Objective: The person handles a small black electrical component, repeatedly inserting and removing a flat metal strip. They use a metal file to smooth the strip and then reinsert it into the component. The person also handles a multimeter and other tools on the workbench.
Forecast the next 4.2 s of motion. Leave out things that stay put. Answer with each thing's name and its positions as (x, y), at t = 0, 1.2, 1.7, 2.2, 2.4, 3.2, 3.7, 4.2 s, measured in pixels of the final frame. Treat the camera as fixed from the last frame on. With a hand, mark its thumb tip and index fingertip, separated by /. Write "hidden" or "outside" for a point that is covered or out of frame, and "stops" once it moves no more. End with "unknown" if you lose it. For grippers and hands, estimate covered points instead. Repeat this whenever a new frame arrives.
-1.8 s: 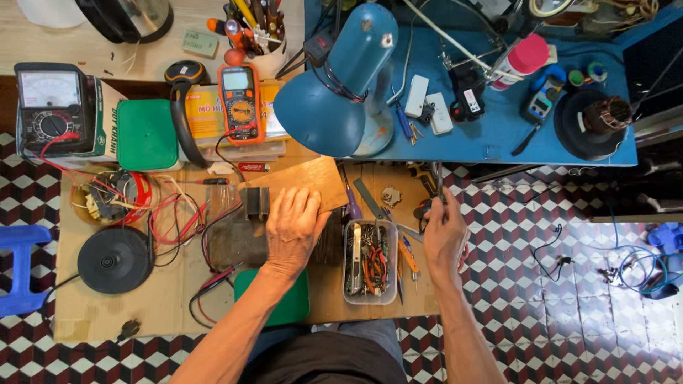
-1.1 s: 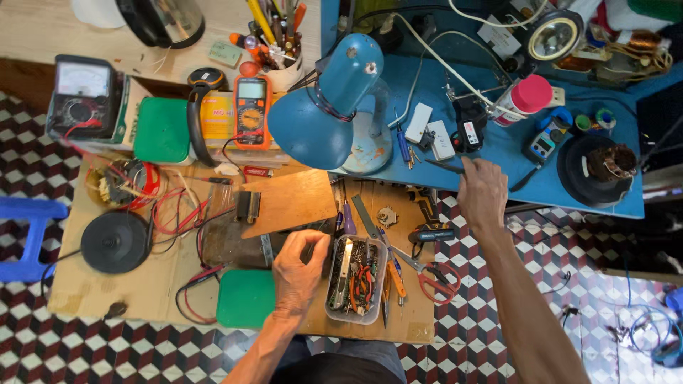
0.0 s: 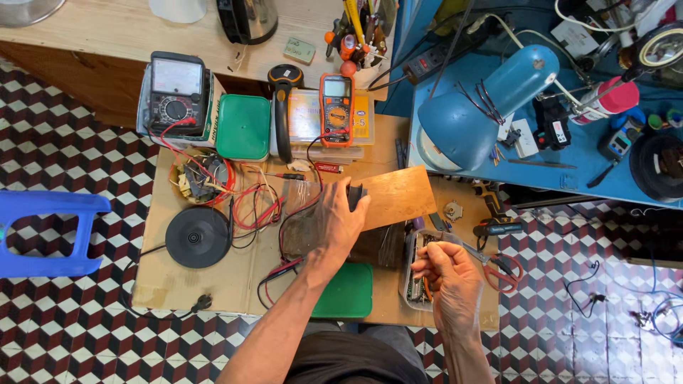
small black electrical component: (353, 196) (384, 181) (389, 189) (384, 194) (380, 194) (379, 209) (385, 212) (384, 212)
left hand: (368, 198)/(347, 178) (363, 187)/(367, 182) (369, 187)/(371, 183) (376, 199)/(377, 194) (378, 201)/(369, 194) (377, 229)/(373, 212) (383, 236)/(380, 217) (383, 238)/(378, 219)
right hand: (436, 247)/(430, 246) (411, 201)/(406, 199) (397, 205)/(394, 204) (403, 205)/(395, 203) (399, 206)/(392, 207) (394, 211)/(390, 205) (388, 215)/(388, 205) (386, 216)/(386, 209)

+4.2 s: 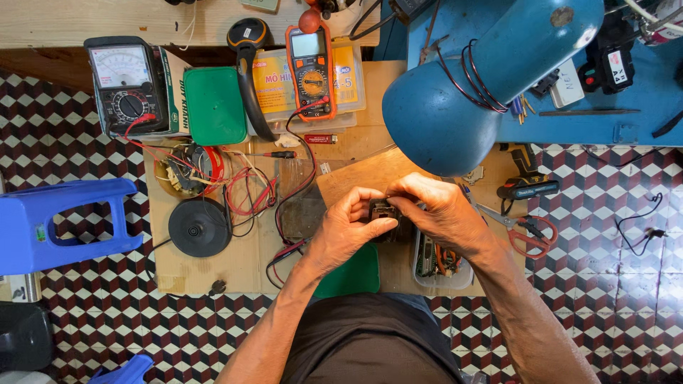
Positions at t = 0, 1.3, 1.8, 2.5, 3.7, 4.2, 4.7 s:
small black electrical component: (383, 211) (367, 202) (370, 203) (372, 205) (381, 220) stops
left hand: (391, 224)/(385, 198) (365, 204)/(360, 184) (370, 207)/(365, 187) (364, 205)/(362, 187) (392, 234)/(387, 210) (391, 235)/(387, 210) (385, 236)/(380, 210)
right hand: (392, 202)/(392, 193) (369, 224)/(377, 185) (372, 224)/(381, 185) (368, 230)/(384, 190) (397, 217)/(394, 215) (397, 218)/(394, 216) (390, 218)/(389, 217)

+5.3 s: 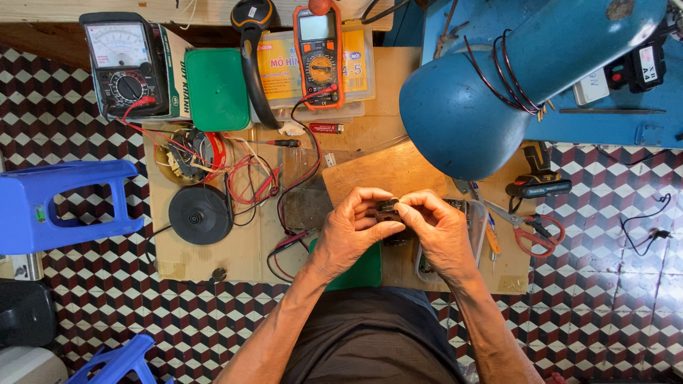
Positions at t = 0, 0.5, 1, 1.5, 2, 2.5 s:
small black electrical component: (387, 210) (386, 211) (392, 224) (391, 218) (393, 192) (398, 199)
left hand: (395, 226)/(389, 198) (393, 227)/(386, 201) (381, 206)/(390, 199) (381, 204)/(382, 195) (366, 187)/(367, 180) (375, 198)/(369, 189)
right hand: (401, 209)/(398, 206) (401, 208)/(397, 208) (401, 211)/(402, 208) (398, 207)/(401, 200) (449, 191)/(438, 184) (442, 192)/(427, 183)

